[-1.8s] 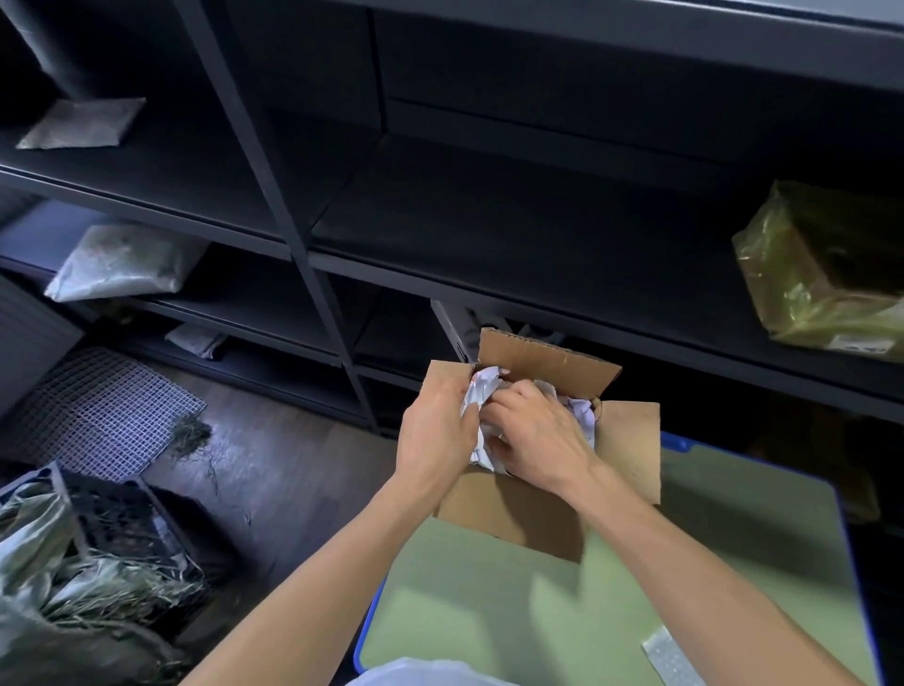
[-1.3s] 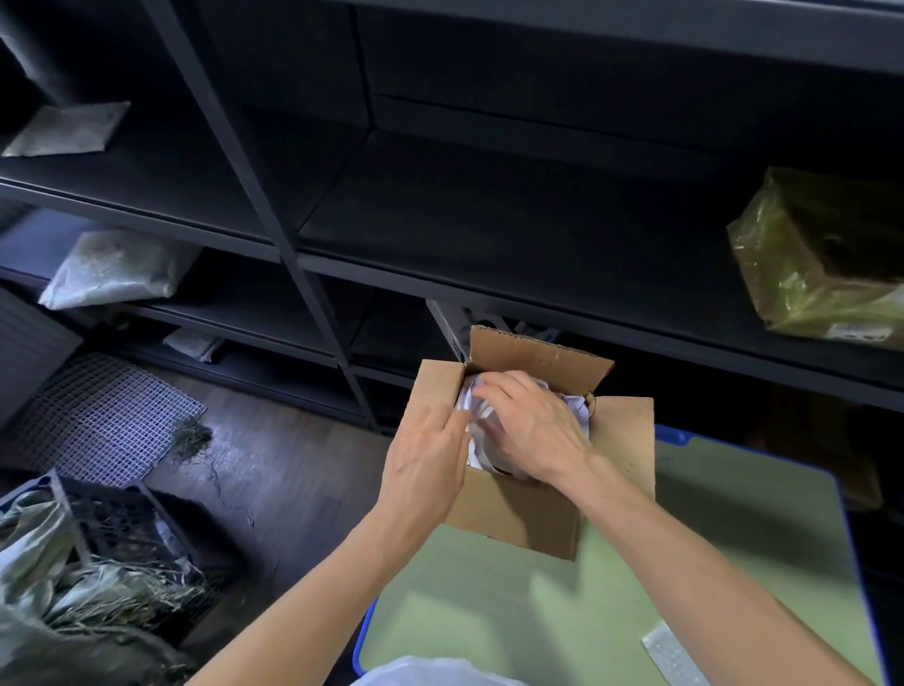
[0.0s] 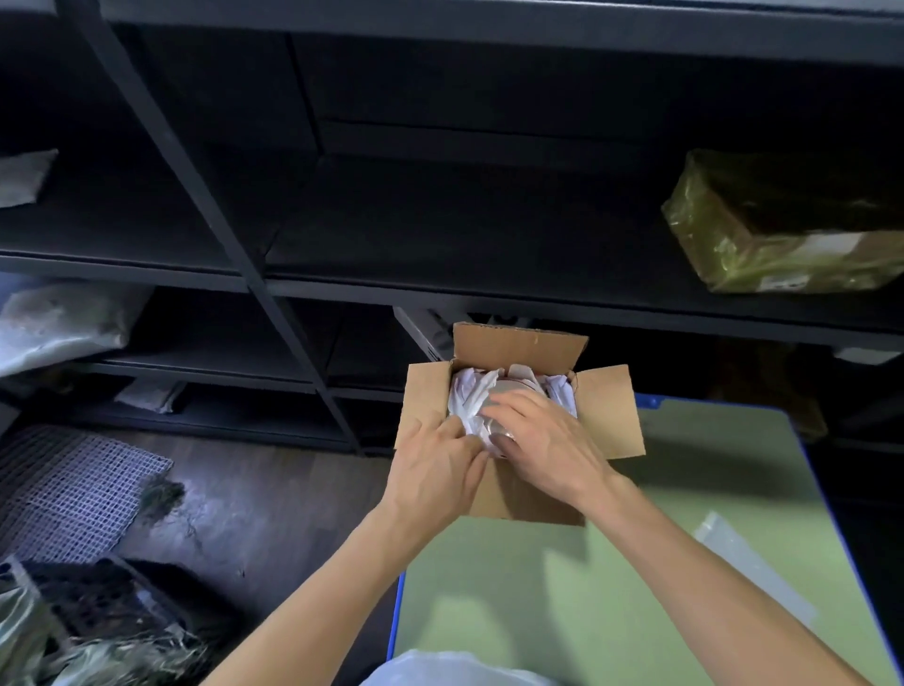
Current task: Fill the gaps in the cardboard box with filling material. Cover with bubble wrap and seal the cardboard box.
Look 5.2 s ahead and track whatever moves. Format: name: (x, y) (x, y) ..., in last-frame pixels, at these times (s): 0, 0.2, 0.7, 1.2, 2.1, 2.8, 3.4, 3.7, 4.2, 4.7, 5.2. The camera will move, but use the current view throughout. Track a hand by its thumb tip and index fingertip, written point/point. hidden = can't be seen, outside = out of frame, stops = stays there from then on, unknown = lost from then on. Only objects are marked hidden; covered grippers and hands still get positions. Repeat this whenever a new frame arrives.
bubble wrap sheet: (753, 569) (753, 569) (753, 569) (753, 569) (886, 628) outside (623, 525) (555, 421) (506, 397) stops
left hand: (483, 445)/(475, 459) (492, 442)/(488, 461) (635, 509)/(627, 516) (706, 588)/(698, 556) (654, 603)/(652, 554) (649, 549)/(637, 535) (510, 443)/(510, 423) (473, 398)/(471, 361) (452, 395)/(465, 380) (503, 411)/(481, 371) (506, 444)/(480, 375)
right hand: (501, 434)/(489, 412) (531, 445)/(521, 421) (653, 509)/(639, 488) (781, 622)/(777, 579) (724, 621)/(735, 597) (712, 555)/(724, 560) (593, 481)/(605, 497) (564, 419)/(561, 419) (561, 426)/(571, 357) (547, 411)/(547, 383) (549, 417)/(549, 384)

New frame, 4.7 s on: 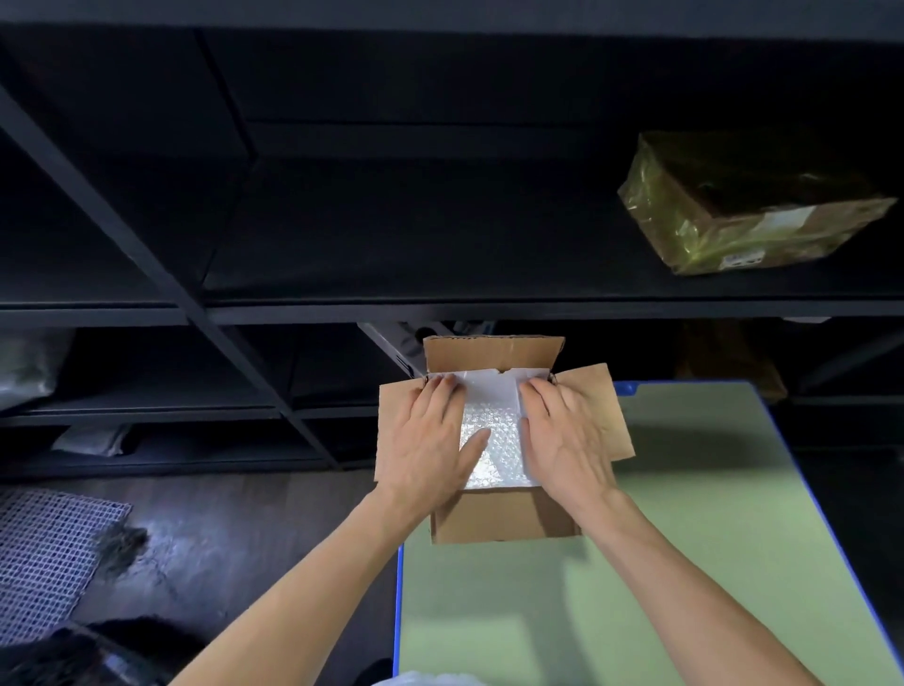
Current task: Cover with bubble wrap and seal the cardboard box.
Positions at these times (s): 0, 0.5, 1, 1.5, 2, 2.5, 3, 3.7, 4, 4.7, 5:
bubble wrap sheet: (493, 429) (496, 430) (506, 433) (501, 435) (497, 433) (496, 430) (500, 434) (519, 477) stops
left hand: (486, 428)/(458, 386) (494, 462)/(457, 389) (478, 468)/(461, 380) (480, 468)/(463, 382) (460, 464)/(463, 384) (457, 461)/(461, 386) (447, 450)/(457, 389) (439, 444)/(420, 393) (438, 435)/(417, 382) (465, 457)/(451, 396) (508, 454)/(505, 412)
right hand: (531, 420)/(528, 390) (534, 427)/(530, 390) (535, 461)/(531, 396) (541, 462)/(525, 398) (554, 442)/(530, 385) (526, 435)/(505, 400) (536, 459)/(520, 383) (597, 431)/(590, 386) (576, 421)/(564, 382) (520, 465)/(525, 430) (527, 469)/(530, 436)

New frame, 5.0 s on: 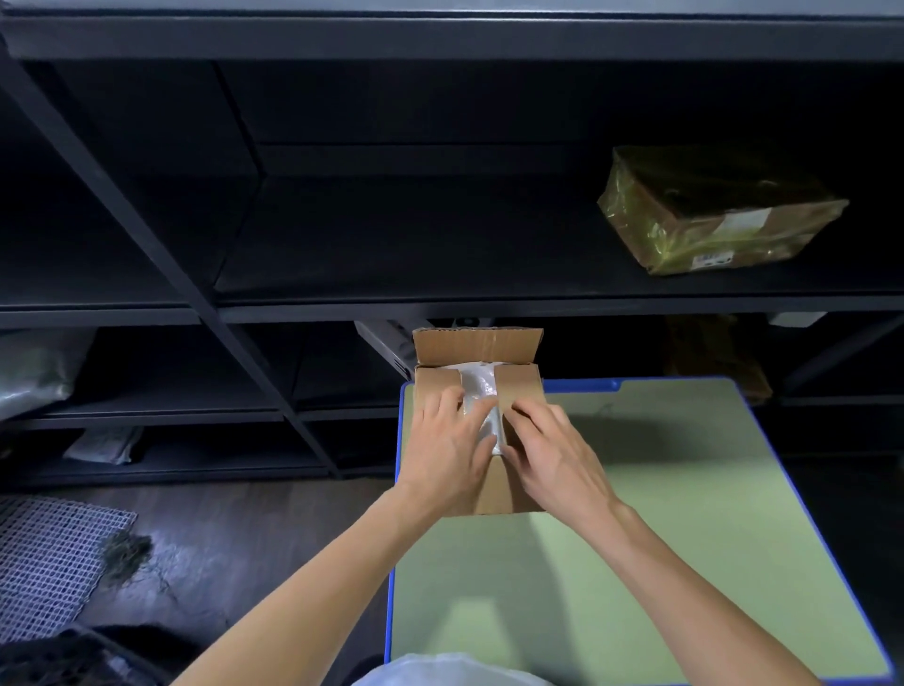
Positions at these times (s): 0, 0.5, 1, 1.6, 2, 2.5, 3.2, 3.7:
left hand: (489, 431)/(487, 395) (503, 435)/(499, 399) (497, 434)/(500, 399) (487, 518)/(487, 447) (464, 416)/(459, 386) (474, 392)/(463, 358) (476, 432)/(464, 392) (481, 428)/(466, 388)
right hand: (508, 447)/(511, 418) (528, 375)/(523, 339) (527, 392)/(516, 357) (519, 425)/(514, 395) (518, 402)/(513, 386) (501, 454)/(516, 396) (504, 450)/(512, 395) (517, 442)/(518, 386)

